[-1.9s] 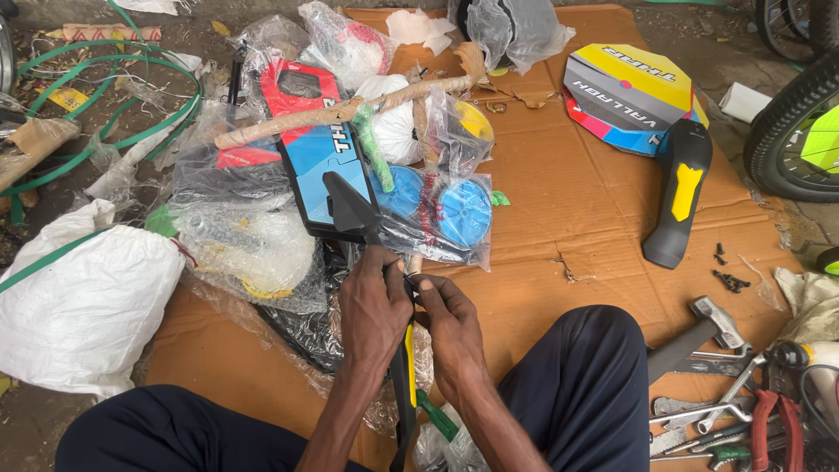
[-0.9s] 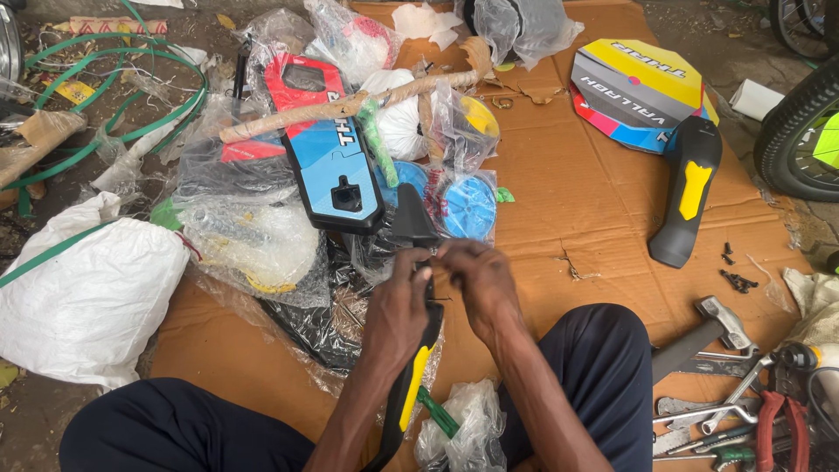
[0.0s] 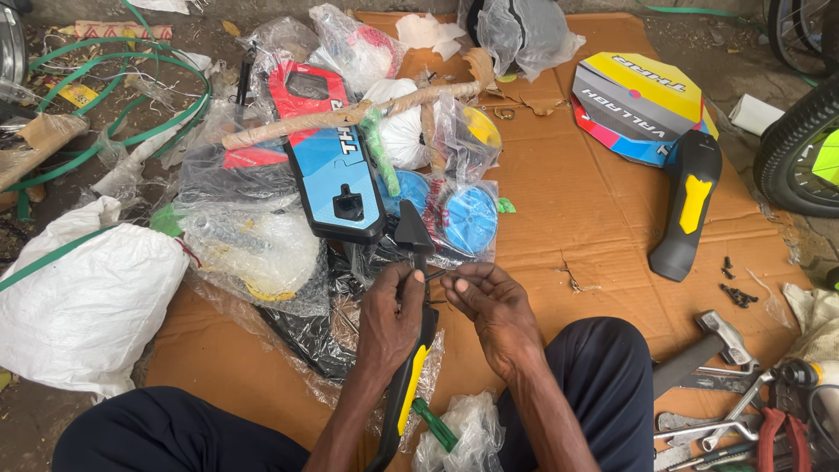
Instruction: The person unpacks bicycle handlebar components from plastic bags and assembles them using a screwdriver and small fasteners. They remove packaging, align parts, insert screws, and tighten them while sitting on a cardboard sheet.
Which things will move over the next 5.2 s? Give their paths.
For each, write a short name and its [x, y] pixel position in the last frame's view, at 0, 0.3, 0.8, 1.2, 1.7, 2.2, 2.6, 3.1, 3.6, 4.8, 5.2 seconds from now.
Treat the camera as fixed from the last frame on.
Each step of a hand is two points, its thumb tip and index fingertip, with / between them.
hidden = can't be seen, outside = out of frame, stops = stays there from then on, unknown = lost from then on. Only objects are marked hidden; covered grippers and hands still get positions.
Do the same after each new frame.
long black and yellow mudguard: [417, 338] [419, 339] [417, 340] [417, 341] [420, 341] [419, 345] [422, 339] [396, 305] [192, 175] [130, 177] [121, 160]
yellow screwdriver with green handle: [422, 410] [422, 410] [422, 410] [422, 410] [422, 410] [422, 410] [422, 410] [422, 410] [383, 363] [264, 312] [257, 303]
small black screw: [437, 274] [438, 278] [438, 283] [444, 287] [442, 286] [442, 293] hidden hidden hidden hidden hidden
left hand: [419, 274]/[420, 280] [421, 276]/[423, 286] [425, 279]/[425, 289] [428, 282]/[422, 287] [428, 282]/[425, 290] [431, 296]/[433, 291] [442, 301]/[409, 278] [417, 290]/[408, 275] [238, 208]/[216, 177] [235, 213]/[220, 190] [235, 213]/[221, 191]
right hand: [458, 283]/[458, 268] [451, 287]/[448, 271] [451, 288]/[447, 278] [476, 268]/[454, 273] [451, 287]/[453, 287] [457, 286]/[454, 314] [667, 274]/[651, 274] [727, 278]/[724, 278] [410, 408]/[411, 381] [336, 379]/[334, 327] [324, 384]/[324, 321]

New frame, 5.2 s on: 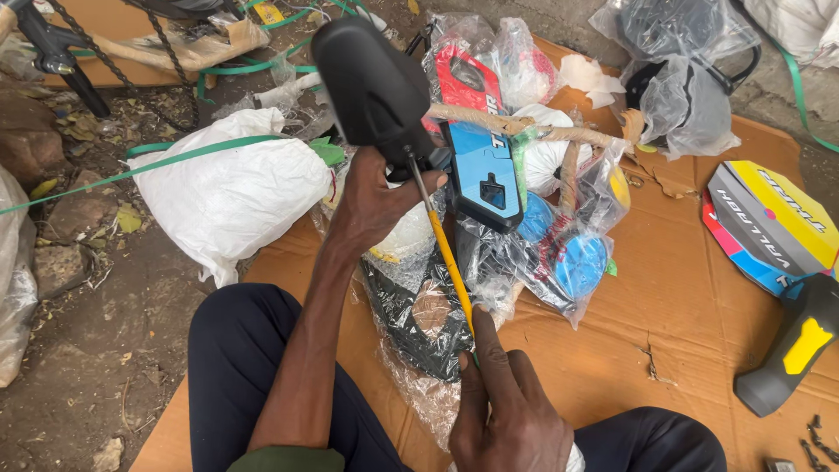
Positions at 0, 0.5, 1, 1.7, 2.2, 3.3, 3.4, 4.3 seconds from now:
long black and yellow mudguard: [380, 105] [404, 115] [398, 109] [399, 110] [422, 126] [302, 112] [343, 151] outside
yellow screwdriver with green handle: [454, 269] [451, 283] [478, 276] [466, 277] [464, 294] [531, 335] [513, 339] [598, 347]
left hand: [441, 183]/[435, 160] [448, 191]/[443, 167] [443, 166]/[438, 152] [449, 166]/[446, 155] [461, 180]/[460, 165] [356, 118]/[330, 110] [322, 103]/[307, 102] [494, 226]/[478, 212]
right hand: [464, 363]/[485, 308] [459, 359]/[472, 343] [486, 360]/[510, 324] [484, 359]/[505, 318] [477, 370]/[497, 352] [505, 370]/[528, 353] [494, 383]/[574, 353] [790, 375]/outside

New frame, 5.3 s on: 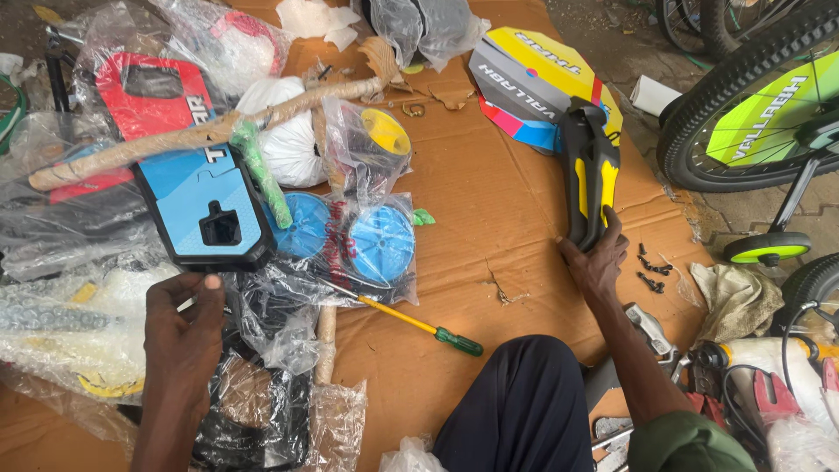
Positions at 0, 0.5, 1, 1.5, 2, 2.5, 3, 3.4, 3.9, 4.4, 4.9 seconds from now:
long black and yellow mudguard: [586, 173] [566, 181] stops
yellow screwdriver with green handle: [406, 319] [406, 319] [392, 311] [393, 317] [385, 323] stops
red and blue chain guard: [186, 163] [186, 163] [170, 158] [12, 192] outside [442, 187] [481, 111] stops
empty clear plastic bag: hidden hidden [99, 169] [99, 169] [99, 169] [99, 169] [99, 169] [109, 176] [181, 127] [316, 387] [394, 410]
left hand: [217, 280]/[198, 281] [210, 273]/[191, 273] [228, 274]/[203, 231] [38, 284]/outside [212, 449]/[215, 410] [325, 412]/[314, 383] [230, 363]/[230, 355] [213, 362]/[221, 360] [177, 389]/[88, 431] [298, 379]/[242, 344] [284, 389]/[272, 383]
right hand: [554, 243]/[609, 208] [571, 236]/[644, 224] [447, 338]/[442, 321] [419, 352]/[417, 340] [355, 421]/[338, 374] [466, 290]/[479, 258] [511, 140]/[526, 141] [222, 253]/[210, 192] [274, 149]/[278, 160] [402, 395]/[387, 365] [384, 419]/[374, 400]

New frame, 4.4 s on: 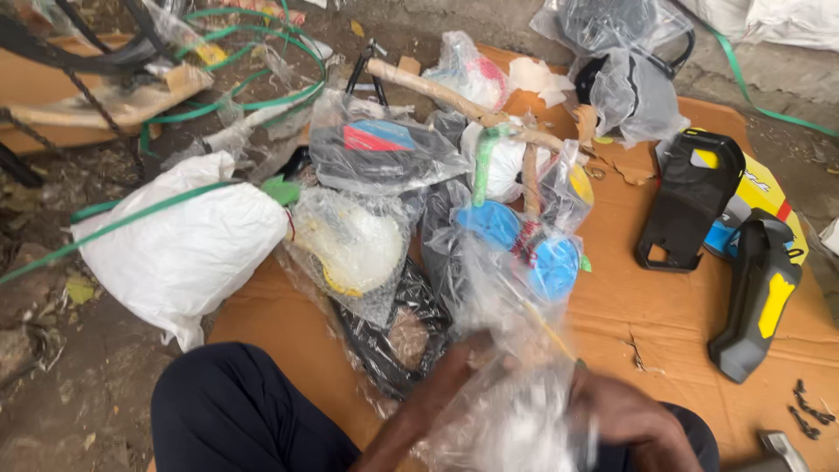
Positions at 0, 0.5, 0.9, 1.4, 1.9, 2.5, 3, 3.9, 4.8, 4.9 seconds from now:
yellow cartoon chain guard with black back: [391, 334] [391, 334] [408, 339] [387, 355] [396, 382] [536, 309] [597, 262] [648, 309] [722, 204] [722, 200]
clear plastic chain guard sleeve: [393, 361] [393, 361] [438, 400] [433, 427] [413, 412] [611, 359] [615, 322] [381, 292] [407, 251] [409, 247]
empty clear plastic bag: [505, 374] [536, 427] [550, 425] [553, 438] [545, 443] stops
left hand: [500, 359]/[460, 312] [454, 365]/[444, 356] [385, 348]/[353, 343] [402, 375]/[358, 331] [449, 443]/[416, 399] [549, 455]/[563, 429] [379, 346]/[324, 289] [290, 269]/[288, 272] unknown
right hand: [550, 424]/[538, 391] [515, 438]/[510, 416] [502, 439]/[514, 446] outside [625, 340]/[594, 326] [660, 138]/[641, 137] outside outside [664, 274]/[670, 257] [680, 271]/[674, 254]

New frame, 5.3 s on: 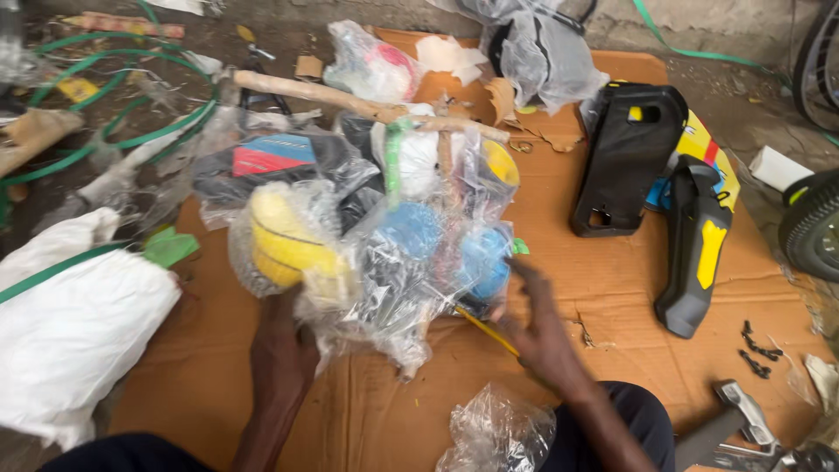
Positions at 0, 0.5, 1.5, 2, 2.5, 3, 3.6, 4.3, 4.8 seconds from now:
yellow saddle in bubble wrap: [291, 245] [291, 245] [291, 245] [296, 265] [270, 316] [210, 349] [177, 347] stops
black and blue mudguard: [380, 296] [380, 296] [380, 296] [380, 296] [380, 296] [378, 283] [518, 239] [410, 386] [400, 390]
clear plastic mudguard bag: hidden [393, 320] [393, 320] [393, 320] [393, 320] [385, 291] [566, 181] [406, 337] [394, 343]
clear plastic chain guard sleeve: [387, 288] outside outside outside outside outside stops
left hand: [303, 327]/[297, 285] [366, 388]/[355, 362] outside [300, 280]/[281, 274] [233, 292]/[197, 272] [121, 325]/[95, 302] [346, 323]/[337, 247] [417, 298]/[417, 294] [405, 325]/[398, 325]
right hand: [493, 312]/[511, 258] [443, 382]/[464, 345] outside outside [434, 435]/[450, 407] [379, 339]/[383, 316] [597, 24]/[578, 32] [423, 311]/[420, 289] [410, 330]/[408, 320]

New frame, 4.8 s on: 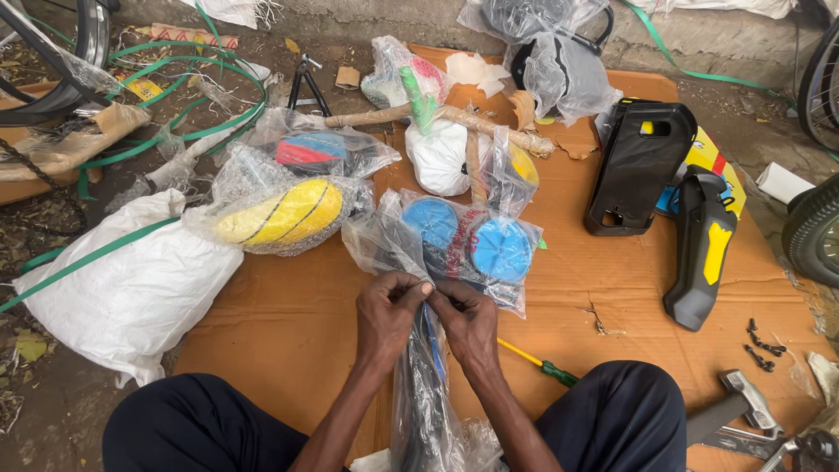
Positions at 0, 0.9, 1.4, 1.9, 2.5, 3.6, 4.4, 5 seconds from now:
black and blue mudguard: [419, 347] [448, 312] [435, 303] [414, 235] [404, 249] [437, 298] [536, 335] [491, 256]
clear plastic mudguard bag: [414, 315] [445, 312] [431, 283] [407, 214] [397, 249] [382, 203] [222, 230] [218, 361]
left hand: [428, 287]/[421, 288] [407, 318]/[395, 316] [449, 270]/[433, 264] [430, 171]/[386, 179] [389, 156]/[338, 190] [426, 224]/[393, 225] [78, 151]/[76, 150] [275, 354]/[275, 353]
right hand: [431, 294]/[430, 287] [515, 270]/[513, 261] [438, 336]/[435, 318] [402, 359]/[432, 357] [436, 374]/[456, 339] [444, 366]/[467, 314] [601, 407]/[557, 364] [471, 305]/[521, 249]

